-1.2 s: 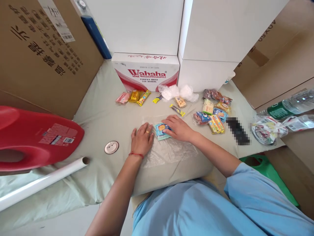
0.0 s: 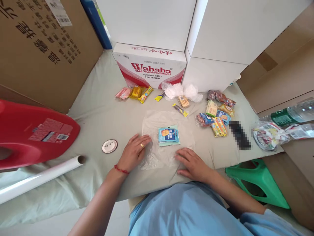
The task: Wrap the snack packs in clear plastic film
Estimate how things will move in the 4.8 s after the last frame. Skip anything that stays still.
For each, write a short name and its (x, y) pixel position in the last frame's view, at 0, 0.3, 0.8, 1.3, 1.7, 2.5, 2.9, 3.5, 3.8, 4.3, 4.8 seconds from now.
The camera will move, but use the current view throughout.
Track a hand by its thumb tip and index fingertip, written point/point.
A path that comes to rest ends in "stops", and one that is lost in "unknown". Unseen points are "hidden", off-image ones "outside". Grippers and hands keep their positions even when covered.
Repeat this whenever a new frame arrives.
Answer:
clear plastic film sheet: (166, 148) (166, 148) (158, 129) (158, 126) (163, 124) (151, 133) (155, 136) (179, 131) (179, 133) (163, 134) (163, 132)
teal and blue snack pack bundle: (169, 136) (169, 136) (169, 136) (172, 135) (172, 134) (166, 134) (166, 135) (171, 133) (168, 134) (162, 134) (163, 133)
left hand: (142, 148)/(153, 141) (138, 161)/(148, 153) (138, 133)/(139, 135) (172, 138)/(175, 133) (170, 137)/(173, 133) (166, 137)/(169, 136) (132, 132)/(134, 127) (166, 132)/(166, 133) (173, 145)/(173, 133) (170, 145)/(173, 137) (149, 150)/(154, 150)
right hand: (178, 170)/(174, 157) (181, 156)/(177, 156) (179, 130)/(178, 132) (178, 132)/(179, 131) (192, 120)/(192, 123) (170, 136)/(166, 136) (171, 142)/(161, 141) (171, 146)/(166, 147) (183, 131)/(180, 127) (167, 129)/(166, 129) (153, 145)/(156, 134)

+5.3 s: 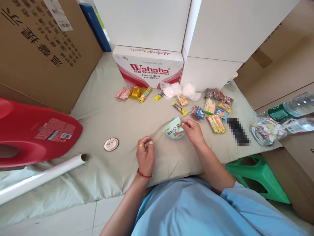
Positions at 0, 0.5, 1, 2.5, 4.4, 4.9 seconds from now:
clear plastic film sheet: (174, 128) (175, 136) (245, 110) hidden hidden hidden
teal and blue snack pack bundle: (174, 128) (175, 136) (245, 109) (233, 110) stops
clear plastic bowl: hidden hidden hidden (105, 66) hidden (142, 93)
bunch of assorted snack packets: hidden hidden hidden (98, 53) hidden (167, 93)
left hand: (151, 141)/(151, 137) (174, 138)/(171, 134) (173, 140)/(172, 138) (163, 134)/(165, 131) unknown
right hand: (180, 123)/(177, 122) (182, 133)/(178, 128) (245, 102)/(242, 101) (169, 102)/(166, 101) (163, 123)/(160, 125) (167, 115)/(164, 117)

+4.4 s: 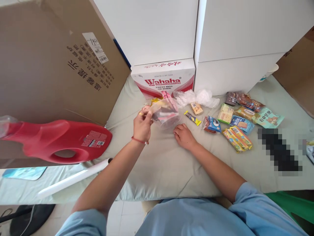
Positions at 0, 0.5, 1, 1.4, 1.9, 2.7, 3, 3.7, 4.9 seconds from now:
teal and blue snack pack bundle: (269, 119) (269, 119) (269, 119) (269, 119) (269, 119) (287, 114) (294, 112) (191, 168) (193, 160)
clear plastic bowl: hidden (150, 109) (155, 164) (242, 133) (195, 167) (196, 173) (192, 172) (194, 176) (194, 176)
right hand: (175, 133)/(172, 135) (178, 126)/(176, 128) (174, 165)/(166, 155) (254, 161)/(245, 154) (208, 194)/(197, 190) unknown

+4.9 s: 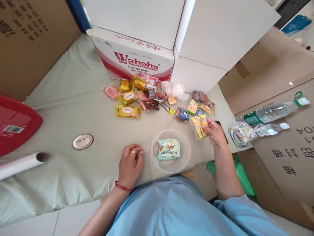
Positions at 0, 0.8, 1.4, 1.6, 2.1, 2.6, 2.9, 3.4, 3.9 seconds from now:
clear plastic bowl: (170, 152) (170, 152) (168, 153) (168, 152) (172, 137) (175, 140) (173, 135) stops
yellow striped snack bundle: (200, 126) (188, 140) (174, 154) (174, 153) (180, 137) stops
dark blue cookie pack bundle: (182, 114) (182, 114) (178, 112) (174, 111) (179, 119) (172, 127) (170, 123) stops
light blue cracker pack: (202, 113) (202, 113) (202, 113) (202, 113) (202, 113) (202, 113) (202, 113) (200, 115) (208, 121)
left hand: (141, 151)/(143, 150) (163, 160)/(172, 154) (168, 157)/(170, 157) (168, 156)/(171, 157) (169, 138)/(171, 138) (165, 131)/(166, 125) (169, 134)/(173, 129) (169, 131)/(171, 130) (160, 128)/(163, 120)
right hand: (201, 125)/(201, 119) (168, 149)/(162, 146) (179, 110)/(181, 113) (175, 111)/(177, 110) (182, 118)/(177, 114) (167, 121)/(167, 124) (170, 117)/(166, 117) (202, 117)/(204, 120) (211, 123)/(214, 124)

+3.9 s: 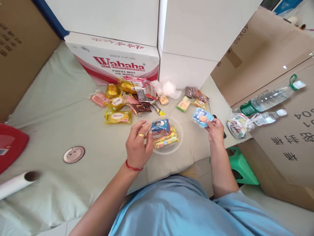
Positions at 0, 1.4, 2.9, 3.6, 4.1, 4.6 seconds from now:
clear plastic bowl: (165, 136) (165, 136) (156, 136) (157, 138) (162, 142) (162, 142)
light blue cracker pack: (203, 117) (165, 137) (148, 136) (147, 140) (160, 131) (160, 142)
pale green cracker pack: (184, 104) (180, 102) (171, 122) (171, 124) (172, 134) (172, 134)
left hand: (151, 131)/(153, 123) (164, 147)/(170, 141) (173, 135)/(175, 127) (173, 134)/(173, 132) (168, 139)/(171, 126) (140, 153)/(139, 145)
right hand: (206, 118)/(209, 119) (181, 103)/(183, 101) (174, 131)/(175, 137) (173, 127)/(169, 126) (204, 102)/(204, 106) (200, 102)/(202, 99)

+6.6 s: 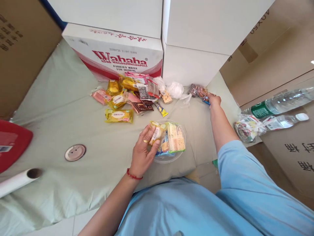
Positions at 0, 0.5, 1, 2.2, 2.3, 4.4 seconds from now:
yellow cake pack: (156, 132) (156, 133) (159, 132) (165, 132) (165, 129) (160, 132)
brown and blue nut pack: (200, 109) (191, 134) (166, 149) (166, 152) (165, 148) (170, 149)
dark brown snack pack: (197, 90) (197, 90) (197, 90) (197, 90) (197, 90) (188, 100)
left hand: (159, 141)/(156, 126) (158, 140)/(156, 126) (157, 143)/(160, 129) (164, 136)/(167, 130) (165, 133)/(168, 128) (149, 147)/(152, 145)

